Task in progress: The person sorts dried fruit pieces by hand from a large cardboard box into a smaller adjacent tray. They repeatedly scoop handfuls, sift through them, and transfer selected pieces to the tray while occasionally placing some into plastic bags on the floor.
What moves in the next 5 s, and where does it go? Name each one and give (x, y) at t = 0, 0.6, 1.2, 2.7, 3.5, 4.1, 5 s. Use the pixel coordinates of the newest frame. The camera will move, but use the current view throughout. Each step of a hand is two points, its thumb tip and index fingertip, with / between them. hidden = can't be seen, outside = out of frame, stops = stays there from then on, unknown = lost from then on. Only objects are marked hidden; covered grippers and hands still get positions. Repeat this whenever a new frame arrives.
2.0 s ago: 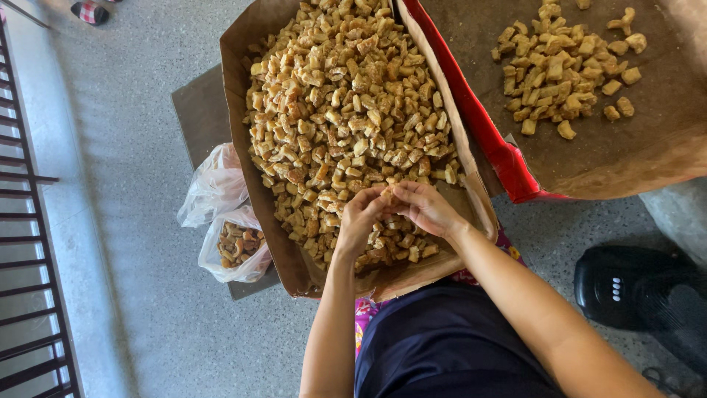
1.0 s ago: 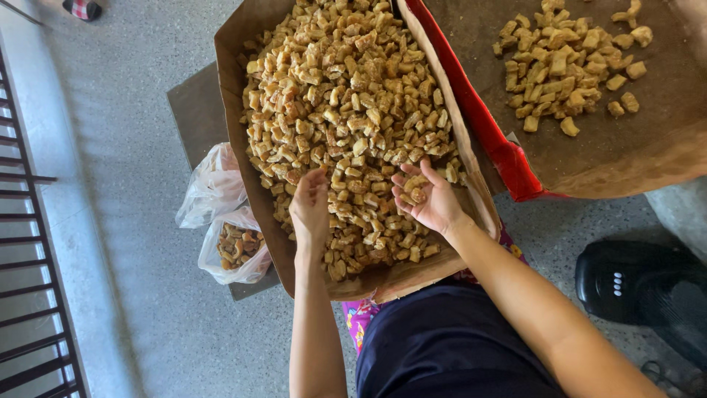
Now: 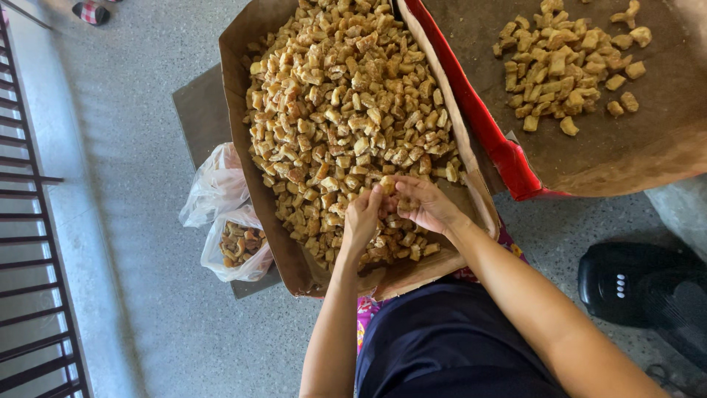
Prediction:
handful of dried fruit pieces: (402, 197) (402, 190) (403, 198) (412, 188) (411, 191) (419, 184) (417, 189)
left hand: (377, 186)/(387, 202) (329, 190)/(320, 177) (366, 188)/(370, 181) (344, 205)/(345, 194) (373, 183)/(376, 174) (379, 202)/(371, 186) (352, 167)/(354, 158)
right hand: (400, 186)/(389, 182) (404, 182)/(400, 176) (402, 187)/(391, 183) (422, 167)/(408, 170) (425, 160)/(399, 170) (441, 158)/(413, 158) (428, 162)/(411, 166)

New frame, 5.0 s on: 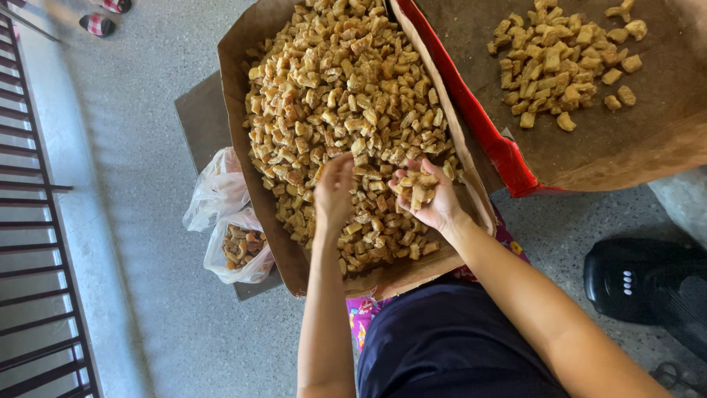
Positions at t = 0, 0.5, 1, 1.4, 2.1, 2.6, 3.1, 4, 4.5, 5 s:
handful of dried fruit pieces: (415, 187) (415, 186) (416, 186) (417, 186) (409, 194) (409, 195) (409, 195) (555, 85) (525, 91) (525, 91)
left hand: (350, 166)/(352, 158) (358, 188)/(352, 171) (356, 189)/(355, 166) (358, 184)/(357, 164) (387, 180)/(395, 168) (388, 172)/(389, 158) (392, 178)/(394, 164) (378, 193)/(362, 165) (418, 187)/(417, 160) (464, 181)/(466, 160)
right hand: (425, 160)/(408, 164) (429, 158)/(406, 157) (429, 157)/(402, 158) (430, 157)/(406, 157) (425, 159)/(394, 166) (421, 163)/(391, 170) (419, 166)/(394, 174) (605, 56)/(562, 56) (481, 120)/(512, 85) (475, 134)/(489, 107)

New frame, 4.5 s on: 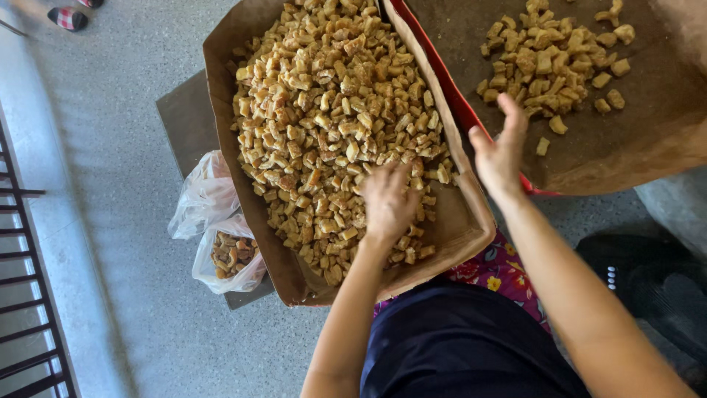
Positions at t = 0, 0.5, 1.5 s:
small handful of dried fruit pieces: hidden (439, 165) (378, 201)
left hand: (410, 193)/(409, 166) (456, 186)/(458, 165) (371, 199)/(364, 179)
right hand: (473, 127)/(502, 92) (466, 140)/(480, 114) (398, 178)/(369, 187)

